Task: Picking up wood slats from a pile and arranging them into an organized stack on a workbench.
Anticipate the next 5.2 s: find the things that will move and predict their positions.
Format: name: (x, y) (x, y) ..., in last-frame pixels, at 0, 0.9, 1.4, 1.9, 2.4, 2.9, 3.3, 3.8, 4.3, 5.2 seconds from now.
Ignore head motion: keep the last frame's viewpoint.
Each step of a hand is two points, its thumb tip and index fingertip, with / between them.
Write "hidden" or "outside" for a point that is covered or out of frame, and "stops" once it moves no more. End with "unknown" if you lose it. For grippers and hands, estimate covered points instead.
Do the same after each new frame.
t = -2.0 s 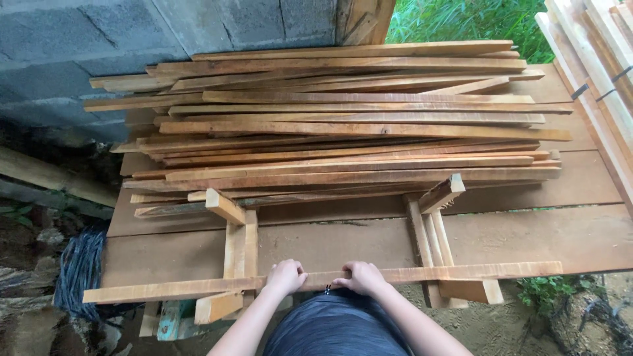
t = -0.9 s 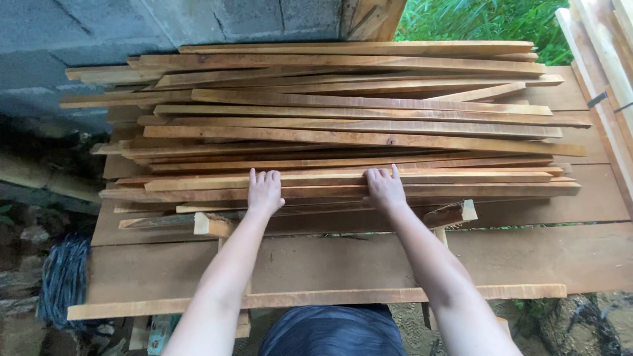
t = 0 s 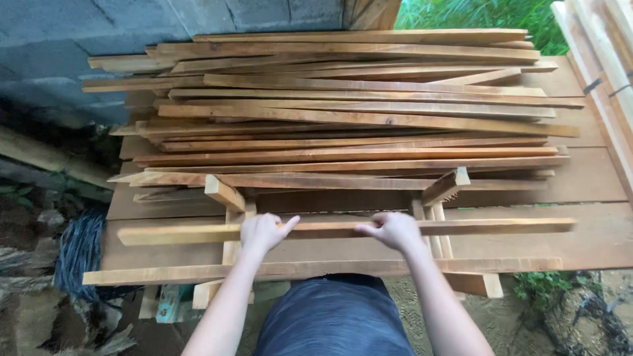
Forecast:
long tan wood slat: (322, 269) (322, 269) (322, 269) (322, 269) (322, 269) (322, 269) (322, 269) (322, 269) (315, 271) (313, 226)
shorter golden wood slat: (346, 229) (344, 254) (337, 253) (337, 252) (333, 253) (336, 254) (333, 253) (332, 255) (331, 258) (332, 212)
left hand: (298, 220)/(280, 237) (291, 253)/(279, 250) (309, 268)/(299, 246) (307, 269)/(303, 248) (305, 270)/(303, 247) (305, 269)/(302, 249) (302, 270)/(300, 249) (306, 271)/(303, 250) (304, 288)/(299, 249) (311, 229)/(300, 208)
right hand: (359, 231)/(375, 233) (351, 256)/(358, 248) (342, 257)/(349, 248) (341, 259)/(349, 246) (337, 258)/(344, 248) (336, 269)/(347, 251) (337, 261)/(341, 248) (331, 267)/(340, 250) (329, 284)/(333, 248) (334, 222)/(341, 202)

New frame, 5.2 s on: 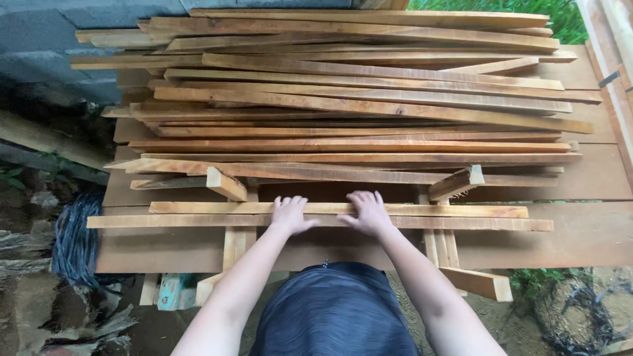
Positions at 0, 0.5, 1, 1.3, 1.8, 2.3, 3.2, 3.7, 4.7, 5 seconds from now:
pointed reddish-brown wood slat: (334, 173) (336, 176) (336, 168) (341, 247) (338, 254) (341, 233) (334, 238) (336, 244) (331, 230) (334, 232)
left hand: (316, 223)/(305, 200) (294, 185)/(291, 171) (283, 179)/(278, 157) (291, 259)/(288, 238) (290, 260)/(287, 244) (292, 245)/(287, 227) (280, 248)/(278, 232) (284, 252)/(282, 241) (295, 240)/(290, 216) (306, 243)/(297, 205)
right hand: (340, 218)/(348, 196) (374, 185)/(374, 171) (399, 184)/(395, 159) (391, 259)/(386, 238) (372, 264)/(370, 248) (374, 244)/(378, 227) (364, 248)/(367, 231) (359, 252)/(365, 242) (347, 240)/(359, 216) (347, 239)/(365, 203)

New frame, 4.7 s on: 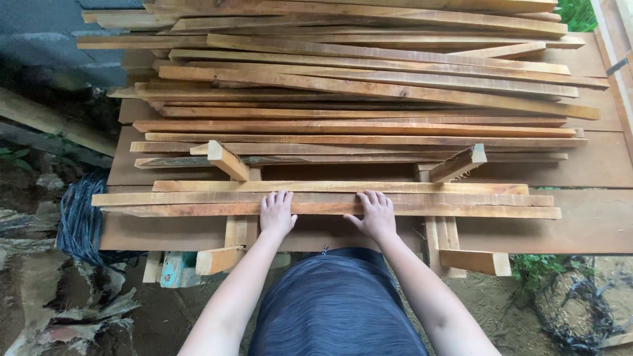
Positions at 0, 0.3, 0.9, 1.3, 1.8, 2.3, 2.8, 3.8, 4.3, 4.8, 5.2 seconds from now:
tapered brown wood slat: (376, 149) (376, 149) (376, 149) (376, 149) (376, 149) (376, 149) (376, 144) (355, 133) (357, 233) (359, 235) (360, 239)
long pale yellowish wood slat: (363, 139) (363, 139) (363, 139) (368, 138) (368, 141) (357, 122) stops
left hand: (295, 218)/(290, 194) (306, 220)/(297, 182) (307, 184)/(302, 173) (308, 159)/(299, 137) (300, 143)/(298, 144) (289, 133)/(292, 119) (308, 161)/(301, 140) (303, 145)/(296, 120) (299, 236)/(294, 222) (296, 243)/(287, 228) (301, 244)/(298, 232)
right hand: (347, 217)/(359, 193) (347, 216)/(365, 181) (354, 179)/(363, 161) (368, 154)/(375, 135) (373, 148)/(370, 137) (369, 125)/(368, 113) (362, 153)/(367, 137) (377, 146)/(387, 126) (350, 242)/(353, 227) (345, 244)/(356, 231) (346, 249)/(356, 238)

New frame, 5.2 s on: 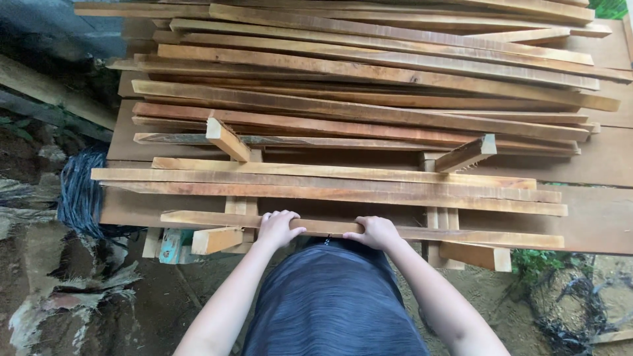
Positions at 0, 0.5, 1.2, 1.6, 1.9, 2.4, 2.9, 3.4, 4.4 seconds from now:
pointed reddish-brown wood slat: (334, 195) (334, 195) (334, 195) (334, 195) (334, 195) (330, 209) (330, 213) (330, 203) (336, 201)
tapered brown wood slat: (360, 228) (344, 230) stops
left hand: (301, 231)/(298, 219) (287, 230)/(282, 219) (303, 234)/(301, 219) (303, 233)/(301, 219) (303, 233)/(301, 220) (296, 231)/(289, 200) (302, 230)/(287, 201) (303, 233)/(300, 213) (301, 233)/(296, 218)
right hand: (345, 238)/(356, 227) (333, 236)/(344, 226) (352, 235)/(356, 220) (352, 237)/(357, 222) (351, 222)/(357, 208) (350, 220)/(357, 205) (345, 221)/(355, 212) (350, 208)/(353, 204) (347, 233)/(353, 224)

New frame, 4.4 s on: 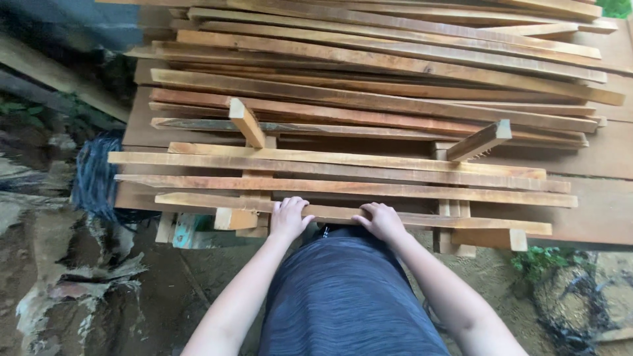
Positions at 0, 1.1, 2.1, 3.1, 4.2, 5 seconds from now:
long tan wood slat: (339, 170) (339, 170) (339, 170) (343, 182) (342, 184) (338, 187)
pointed reddish-brown wood slat: (346, 188) (349, 198) (347, 205) (347, 199) stops
left hand: (311, 218)/(307, 204) (310, 218)/(302, 183) (308, 220)/(305, 196) (315, 182)/(305, 165) (321, 208)/(309, 179) (329, 222)/(311, 189)
right hand: (357, 219)/(362, 210) (356, 202)/(365, 196) (358, 196)/(363, 184) (368, 176)/(373, 167) (353, 193)/(360, 181) (345, 193)/(354, 171)

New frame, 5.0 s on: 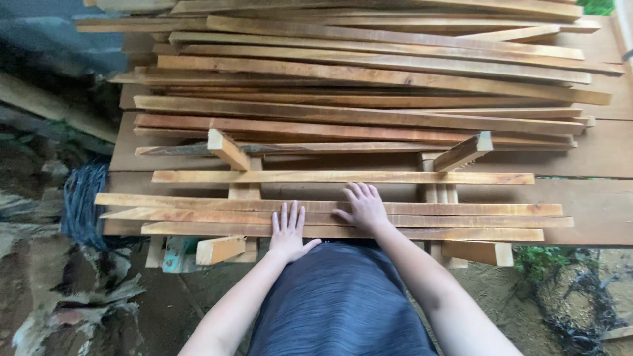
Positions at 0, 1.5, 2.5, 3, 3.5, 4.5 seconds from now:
shorter golden wood slat: (343, 176) (345, 191) (345, 196) (344, 195) (349, 195) (350, 194)
left hand: (321, 242)/(301, 209) (317, 237)/(303, 207) (317, 237)/(303, 207) (314, 240)/(302, 206) (317, 241)/(310, 192) (315, 240)/(309, 191)
right hand: (336, 213)/(344, 190) (341, 194)/(344, 185) (326, 199)/(343, 194) (324, 201)/(342, 195) (318, 198)/(343, 201) (338, 196)/(354, 193)

